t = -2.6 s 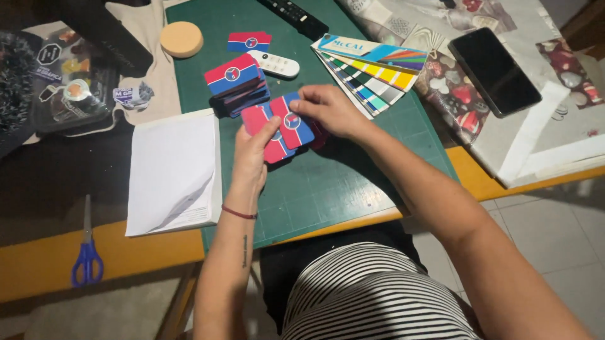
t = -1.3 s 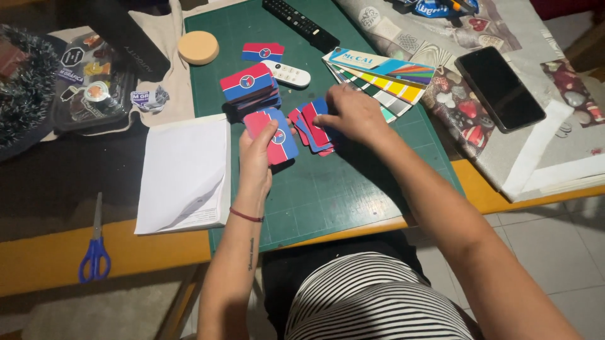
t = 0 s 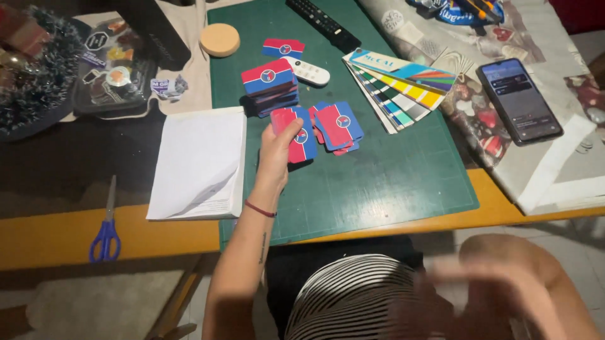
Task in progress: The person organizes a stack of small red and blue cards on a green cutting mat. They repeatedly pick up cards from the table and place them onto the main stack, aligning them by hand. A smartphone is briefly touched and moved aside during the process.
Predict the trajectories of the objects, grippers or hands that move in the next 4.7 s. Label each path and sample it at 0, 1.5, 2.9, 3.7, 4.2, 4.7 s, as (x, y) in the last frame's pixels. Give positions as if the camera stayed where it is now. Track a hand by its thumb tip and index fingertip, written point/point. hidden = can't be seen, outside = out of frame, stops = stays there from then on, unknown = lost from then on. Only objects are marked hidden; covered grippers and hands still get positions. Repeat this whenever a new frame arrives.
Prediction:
left hand: (301, 118)/(300, 115) (313, 120)/(309, 113) (308, 116)/(303, 111) (300, 113)/(291, 109) (317, 121)/(306, 112) (293, 107)/(302, 106)
right hand: outside/(471, 289) (326, 103)/(334, 105) (310, 128)/(320, 103) (329, 110)/(331, 97) (317, 116)/(323, 109) (328, 102)/(333, 82)

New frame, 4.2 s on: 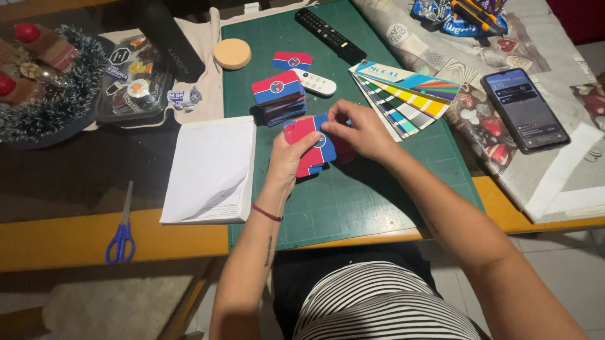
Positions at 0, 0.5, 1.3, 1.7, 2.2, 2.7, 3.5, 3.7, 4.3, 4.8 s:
left hand: (323, 131)/(313, 123) (300, 118)/(309, 117) (313, 133)/(313, 119) (326, 138)/(316, 123) (314, 125)/(304, 120) (319, 129)/(306, 119) (291, 115)/(306, 117) (295, 118)/(307, 118) (315, 126)/(315, 125) (324, 135)/(317, 127)
right hand: (323, 127)/(329, 121) (334, 113)/(339, 95) (348, 107)/(347, 85) (322, 135)/(330, 126) (344, 102)/(335, 94) (332, 112)/(337, 103) (345, 116)/(348, 97) (313, 156)/(313, 103) (315, 168)/(306, 103) (318, 130)/(329, 120)

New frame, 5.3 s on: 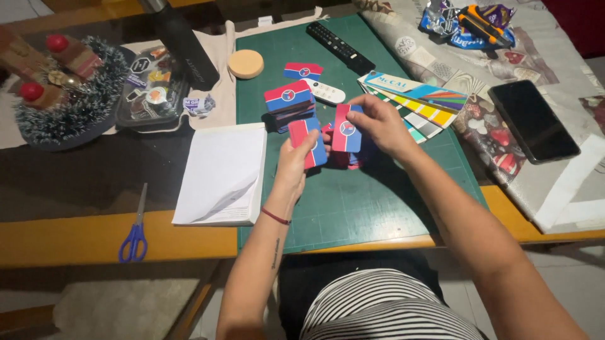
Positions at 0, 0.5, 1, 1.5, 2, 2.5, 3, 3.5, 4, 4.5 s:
red and blue card: (347, 128) (348, 143) hidden hidden hidden hidden hidden hidden hidden hidden
right hand: (341, 117)/(339, 109) (345, 120)/(351, 114) (339, 125)/(338, 126) (346, 118)/(354, 112) (350, 117)/(351, 121) (333, 135)/(345, 124) (335, 128)/(345, 130) (342, 129)/(363, 136) (347, 129)/(374, 121) (334, 135)/(345, 143)

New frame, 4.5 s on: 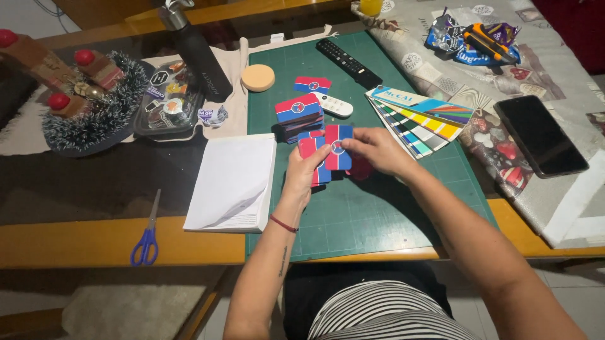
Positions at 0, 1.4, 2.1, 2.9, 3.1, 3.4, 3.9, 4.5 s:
deck of red and blue cards: (315, 159) (322, 162) (316, 163) (322, 171) (325, 166) (328, 157) (329, 156) (311, 148)
left hand: (332, 144)/(323, 137) (330, 142)/(335, 142) (320, 143)/(328, 139) (325, 145)/(330, 143) (330, 145)/(336, 141) (335, 149)/(338, 145) (343, 153)/(336, 148) (323, 139)/(319, 136)
right hand: (341, 146)/(353, 154) (355, 128)/(363, 105) (375, 277)/(348, 282) (319, 204)/(312, 141) (323, 193)/(317, 135) (330, 185)/(324, 127) (336, 148)/(347, 145) (356, 128)/(354, 119)

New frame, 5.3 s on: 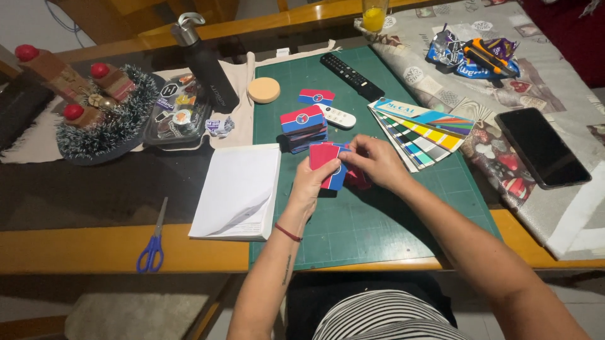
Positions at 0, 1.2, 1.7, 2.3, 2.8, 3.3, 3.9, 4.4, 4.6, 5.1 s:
deck of red and blue cards: (326, 166) (327, 164) (314, 164) (326, 168) (319, 163) (318, 168) (330, 171) (322, 166) (320, 166) (325, 169)
red and blue card: hidden (334, 162) (356, 154) hidden hidden hidden hidden hidden hidden hidden
red and blue card: hidden hidden hidden hidden hidden hidden hidden (359, 142) (356, 160) hidden
left hand: (340, 159)/(332, 156) (331, 150)/(331, 155) (315, 147)/(322, 152) (333, 155)/(328, 154) (324, 150)/(321, 149) (326, 148)/(326, 152) (331, 149)/(337, 156) (324, 147)/(328, 150) (323, 149)/(324, 150) (334, 154)/(329, 152)
right hand: (340, 156)/(351, 156) (337, 166)/(343, 148) (358, 144)/(353, 132) (337, 166)/(340, 139) (358, 152)/(356, 133) (351, 146)/(349, 138) (333, 173)/(341, 132) (362, 136)/(360, 120) (357, 151)/(353, 135) (338, 163)/(345, 152)

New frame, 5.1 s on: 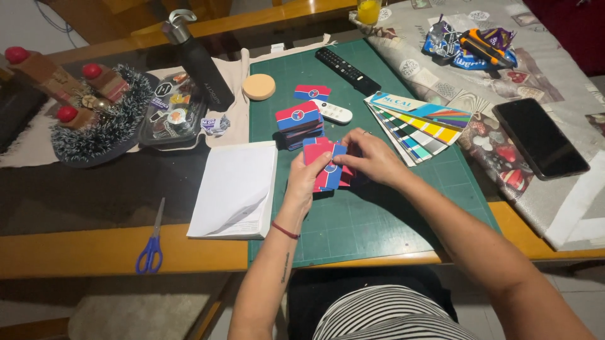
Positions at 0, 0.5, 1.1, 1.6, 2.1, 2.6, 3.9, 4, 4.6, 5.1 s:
red and blue card: hidden hidden (330, 160) (365, 134) hidden hidden hidden hidden hidden hidden
left hand: (331, 151)/(326, 149) (318, 146)/(322, 148) (334, 150)/(331, 153) (324, 145)/(323, 147) (328, 149)/(325, 150) (328, 148)/(329, 152) (328, 149)/(328, 147) (325, 148)/(326, 146) (331, 151)/(327, 149) (325, 149)/(327, 146)
right hand: (335, 159)/(342, 148) (355, 148)/(352, 130) (329, 170)/(334, 129) (363, 135)/(365, 111) (345, 148)/(341, 125) (348, 139)/(355, 117) (353, 137)/(353, 114) (357, 135)/(354, 114) (332, 163)/(336, 139) (354, 138)/(352, 121)

